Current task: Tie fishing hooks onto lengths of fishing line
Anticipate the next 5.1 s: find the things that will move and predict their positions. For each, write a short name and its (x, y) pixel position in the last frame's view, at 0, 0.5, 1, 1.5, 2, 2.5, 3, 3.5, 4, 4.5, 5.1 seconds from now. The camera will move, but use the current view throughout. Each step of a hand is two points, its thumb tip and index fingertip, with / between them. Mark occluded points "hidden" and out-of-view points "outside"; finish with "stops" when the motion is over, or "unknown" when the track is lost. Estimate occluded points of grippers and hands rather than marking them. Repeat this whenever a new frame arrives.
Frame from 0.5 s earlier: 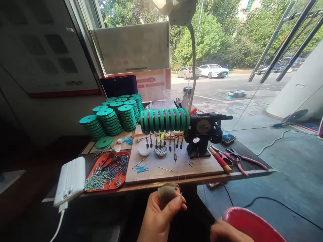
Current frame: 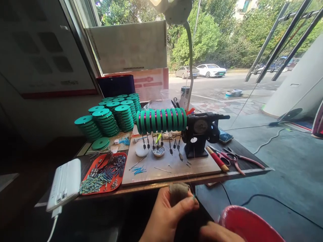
thin fishing line with small metal fitting: (193, 197) (162, 196) (171, 194) (172, 191) (176, 191) (179, 195) (170, 196) (166, 184) (172, 194) (181, 198) (185, 198)
left hand: (195, 198)/(192, 195) (163, 197)/(163, 197) (171, 194)/(171, 201) (171, 194)/(173, 191) (176, 194)/(178, 193) (182, 198)/(181, 201) (173, 193)/(172, 192) (165, 191)/(171, 185) (172, 194)/(174, 194) (183, 198)/(182, 199) (187, 199)/(187, 199)

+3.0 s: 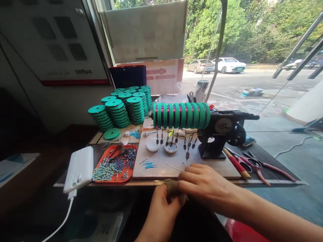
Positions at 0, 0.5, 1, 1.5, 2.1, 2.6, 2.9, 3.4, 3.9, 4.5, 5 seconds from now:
thin fishing line with small metal fitting: (185, 194) (180, 181) (187, 193) (197, 198) (200, 198) (186, 188) (188, 184) (190, 178) (193, 177) (201, 201) (197, 199)
left hand: (188, 192)/(186, 191) (179, 188)/(185, 182) (187, 193)/(189, 193) (200, 199)/(198, 199) (204, 200)/(203, 200) (198, 197)/(199, 196) (196, 190)/(193, 193) (191, 188)/(198, 188) (193, 191)/(207, 187) (205, 204)/(203, 203) (194, 199)/(199, 204)
right hand: (183, 189)/(183, 198) (178, 172)/(180, 179) (196, 183)/(192, 182) (200, 204)/(200, 207) (204, 203)/(203, 212) (193, 196)/(189, 201) (188, 184)/(185, 190) (187, 170)/(185, 177) (186, 171)/(185, 176) (209, 220)/(199, 219) (201, 225)/(197, 237)

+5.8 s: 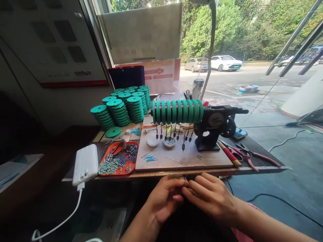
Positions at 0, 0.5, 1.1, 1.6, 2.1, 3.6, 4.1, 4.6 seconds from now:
thin fishing line with small metal fitting: (185, 179) (168, 166) (181, 181) (174, 172) (176, 177) (175, 173) (167, 168) (177, 174)
left hand: (187, 183)/(184, 181) (172, 179)/(181, 172) (181, 179)/(179, 179) (175, 175)/(177, 176) (176, 177)/(178, 177) (175, 175)/(174, 176) (167, 175)/(173, 169) (177, 177)/(176, 175)
right hand: (192, 195)/(186, 194) (163, 161)/(165, 165) (182, 200)/(179, 206) (167, 165)/(165, 165) (177, 187)/(175, 196) (179, 185)/(174, 185) (165, 169)/(167, 175) (181, 185)/(175, 185)

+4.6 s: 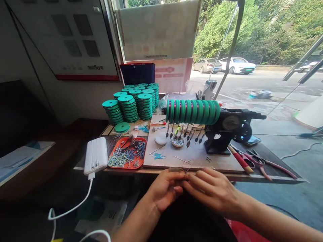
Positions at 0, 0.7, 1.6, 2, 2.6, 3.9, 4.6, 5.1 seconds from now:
thin fishing line with small metal fitting: (186, 172) (178, 169) (194, 180) (195, 180) (197, 181) (201, 184) (195, 177) (194, 176)
left hand: (186, 175)/(185, 173) (179, 176)/(186, 169) (196, 181)/(194, 178) (194, 182)/(196, 186) (196, 182)/(195, 186) (200, 185)/(198, 184) (196, 180)/(198, 184) (196, 178)/(196, 178)
right hand: (191, 183)/(184, 182) (180, 172)/(181, 177) (193, 186)/(190, 190) (198, 201)/(200, 211) (197, 180)/(198, 183) (216, 186)/(213, 185) (201, 179)/(198, 183) (199, 179)/(196, 183)

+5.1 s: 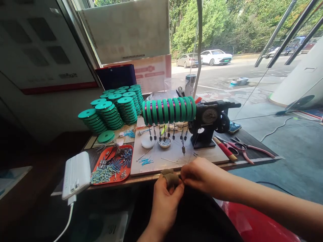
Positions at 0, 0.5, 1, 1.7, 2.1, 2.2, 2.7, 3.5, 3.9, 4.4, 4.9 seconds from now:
thin fishing line with small metal fitting: (182, 180) (181, 182) (188, 189) (191, 189) (190, 189) (190, 189) (187, 187) (185, 189) (183, 188) (184, 186) (183, 184)
left hand: (184, 182)/(183, 182) (183, 183)/(180, 184) (188, 188)/(184, 187) (191, 191)/(188, 189) (191, 192)/(188, 190) (192, 191)/(189, 191) (188, 189)/(185, 189) (181, 201)/(183, 190) (185, 196)/(183, 190) (187, 189)/(185, 184) (187, 187)/(184, 184)
right hand: (187, 182)/(185, 187) (188, 176)/(185, 180) (195, 195)/(188, 198) (199, 187)/(193, 192) (198, 188)/(193, 192) (197, 190)/(191, 194) (190, 185)/(190, 189) (186, 186)/(186, 192) (187, 186)/(182, 192) (188, 194)/(184, 197) (189, 188)/(187, 193)

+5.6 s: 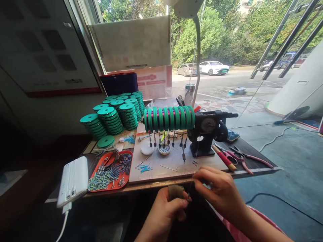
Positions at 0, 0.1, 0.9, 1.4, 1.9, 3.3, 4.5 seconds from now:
thin fishing line with small metal fitting: (190, 196) (191, 193) (158, 191) (141, 157) (142, 157) (175, 195) hidden
thin metal needle tool: (142, 162) (142, 162) (142, 162) hidden hidden (192, 200) hidden
left hand: (189, 201)/(189, 198) (190, 195)/(189, 196) (164, 194)/(159, 195) (146, 164)/(142, 164) (146, 160)/(143, 160) (173, 193)/(176, 194) unknown
right hand: (196, 179)/(196, 188) (194, 178)/(196, 187) (189, 184)/(188, 190) (140, 167)/(139, 166) unknown

